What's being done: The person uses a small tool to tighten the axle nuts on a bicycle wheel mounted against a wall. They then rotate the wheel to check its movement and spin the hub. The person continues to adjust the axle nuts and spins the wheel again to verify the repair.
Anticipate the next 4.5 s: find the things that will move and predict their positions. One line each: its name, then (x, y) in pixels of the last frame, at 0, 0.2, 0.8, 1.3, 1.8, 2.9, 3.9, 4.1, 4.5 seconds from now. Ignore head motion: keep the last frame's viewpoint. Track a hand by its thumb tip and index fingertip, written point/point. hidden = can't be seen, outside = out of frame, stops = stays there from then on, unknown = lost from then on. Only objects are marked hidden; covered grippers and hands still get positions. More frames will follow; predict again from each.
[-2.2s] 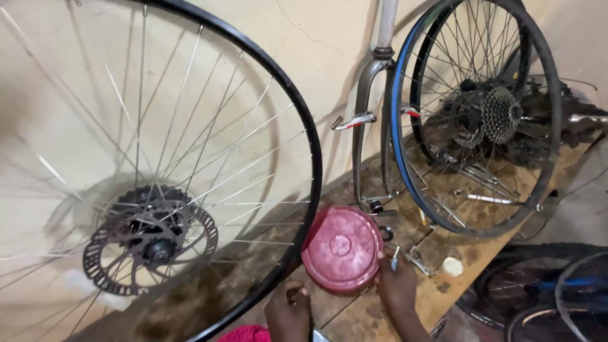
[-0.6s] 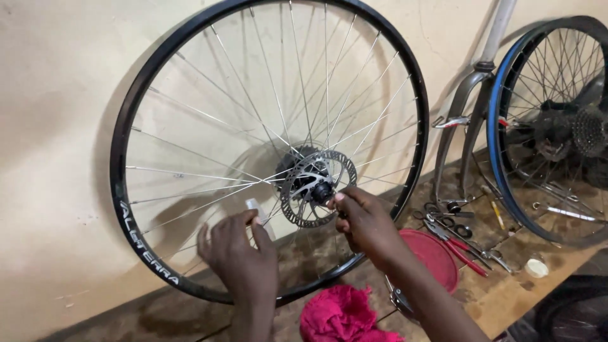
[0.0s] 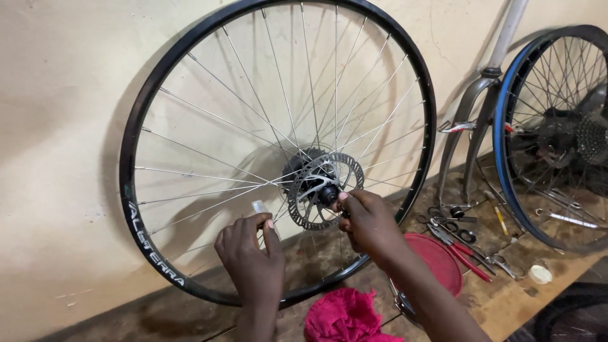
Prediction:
small dark hand tool: (343, 201) (344, 200) (341, 185) (356, 198) (343, 187) (353, 190) (361, 194) (359, 193) (344, 191)
right hand: (343, 192)/(333, 212) (345, 190)/(337, 204) (365, 210)/(345, 194) (347, 184)/(342, 196) (340, 184)/(347, 204) (342, 178)/(348, 191) (353, 186)/(349, 199) (349, 183)/(350, 196) (339, 187)/(349, 202)

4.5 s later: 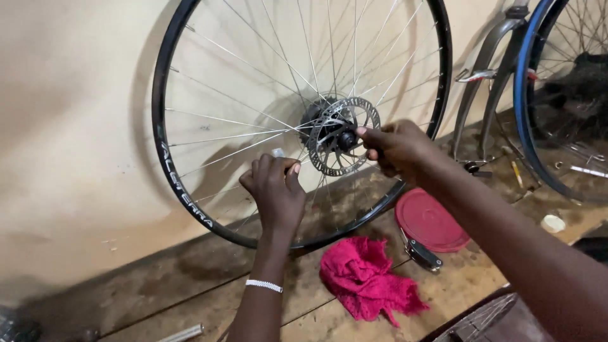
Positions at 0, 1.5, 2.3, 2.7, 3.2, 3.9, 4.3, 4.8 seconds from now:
small dark hand tool: (361, 136) (371, 134) (386, 143) (384, 144) (379, 140) (374, 139) (391, 141) (374, 136)
black bicycle wheel with disc rotor: (315, 114) (347, 102) (334, 113) (335, 111) (333, 114) stops
left hand: (294, 167)/(295, 166) (312, 160)/(313, 163) (302, 168)/(305, 172) (305, 165)/(308, 169) (302, 168)/(304, 172) stops
right hand: (356, 132)/(366, 147) (370, 128)/(374, 143) (379, 136)/(377, 147) (381, 126)/(377, 140) (378, 127)/(374, 160) (378, 155)/(385, 140) (385, 131)/(386, 151) (372, 149)/(378, 142)

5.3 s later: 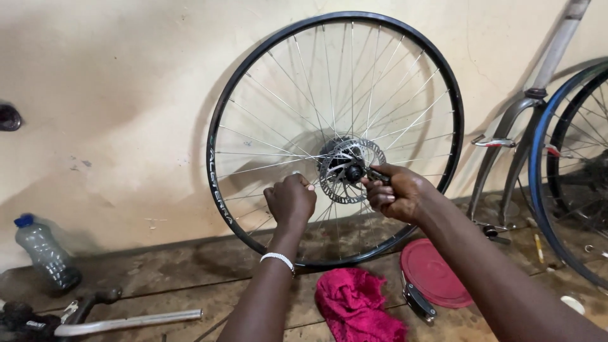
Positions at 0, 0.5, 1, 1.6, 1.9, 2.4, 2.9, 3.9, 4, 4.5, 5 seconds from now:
right hand: (373, 171)/(369, 180) (364, 179)/(377, 182) (380, 172)/(368, 177) (373, 156)/(360, 184) (368, 173)/(371, 178) (366, 181)/(376, 190) (376, 174)/(378, 180) (374, 179)/(371, 184) stops

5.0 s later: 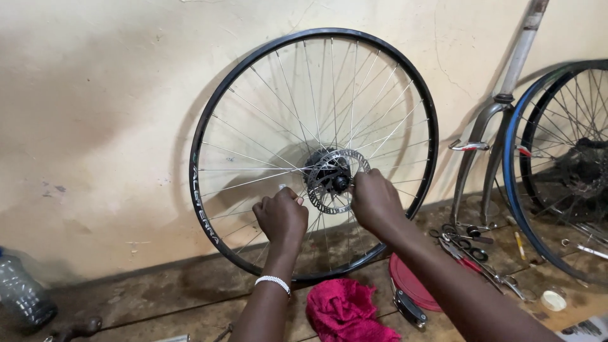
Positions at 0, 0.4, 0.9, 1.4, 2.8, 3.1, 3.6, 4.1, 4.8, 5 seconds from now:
small dark hand tool: (355, 181) (361, 181) (353, 181) (351, 181) (362, 192) (362, 185) (364, 183) (361, 187) (355, 189) (360, 193)
left hand: (300, 201)/(297, 203) (300, 201)/(296, 203) (300, 201)/(296, 203) (299, 201)/(297, 203) (301, 201)/(298, 204) (301, 200)/(299, 202) (331, 230)/(345, 225) (334, 232)/(355, 221) (333, 224)/(355, 215) (330, 225)/(353, 216)
right hand: (351, 193)/(357, 196) (352, 195)/(356, 178) (353, 181)/(350, 187) (349, 179)/(350, 189) (361, 182)/(363, 189) (362, 179)/(357, 186) (360, 188)/(358, 182) (356, 196)/(362, 178) (351, 182)/(355, 182) (350, 199)/(360, 185)

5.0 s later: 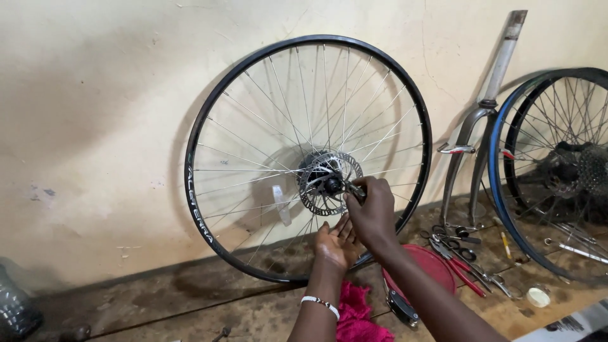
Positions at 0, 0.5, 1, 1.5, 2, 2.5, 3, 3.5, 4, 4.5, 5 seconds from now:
small dark hand tool: (355, 191) (363, 194) (361, 181) (359, 179) (361, 180) (360, 182) (354, 191) (354, 206) (352, 198) (344, 192) (345, 193)
left hand: (326, 224)/(348, 215) (327, 223)/(348, 215) (331, 218)/(350, 212) (331, 217)/(350, 212) (331, 217)/(350, 211) (332, 217)/(351, 209) (334, 219)/(348, 213) (332, 221)/(341, 220) (313, 215)/(322, 214) (314, 216)/(320, 218) (316, 215)/(316, 218)
right hand: (346, 197)/(355, 184) (360, 195)/(367, 192) (345, 182)/(344, 189) (340, 181)/(341, 192) (345, 182)/(343, 193) (342, 174)/(345, 190) (341, 208)/(348, 202) (347, 208)/(345, 202) (345, 197)/(343, 198) (339, 193)/(338, 199) (351, 190)/(340, 195)

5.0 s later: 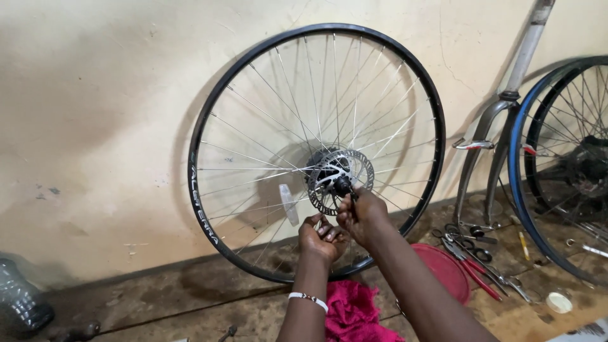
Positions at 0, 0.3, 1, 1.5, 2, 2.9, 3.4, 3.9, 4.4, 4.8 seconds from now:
small dark hand tool: (352, 195) (356, 187) hidden hidden hidden hidden (366, 191) (371, 195) (370, 194) (368, 189)
right hand: (359, 191)/(347, 197) (370, 186)/(351, 194) (370, 187)/(355, 199) (373, 181)/(357, 198) (375, 187)/(361, 198) (367, 184)/(368, 198) (359, 181)/(368, 191) (358, 198)/(368, 211) (361, 191)/(364, 204) (355, 191)/(362, 205)

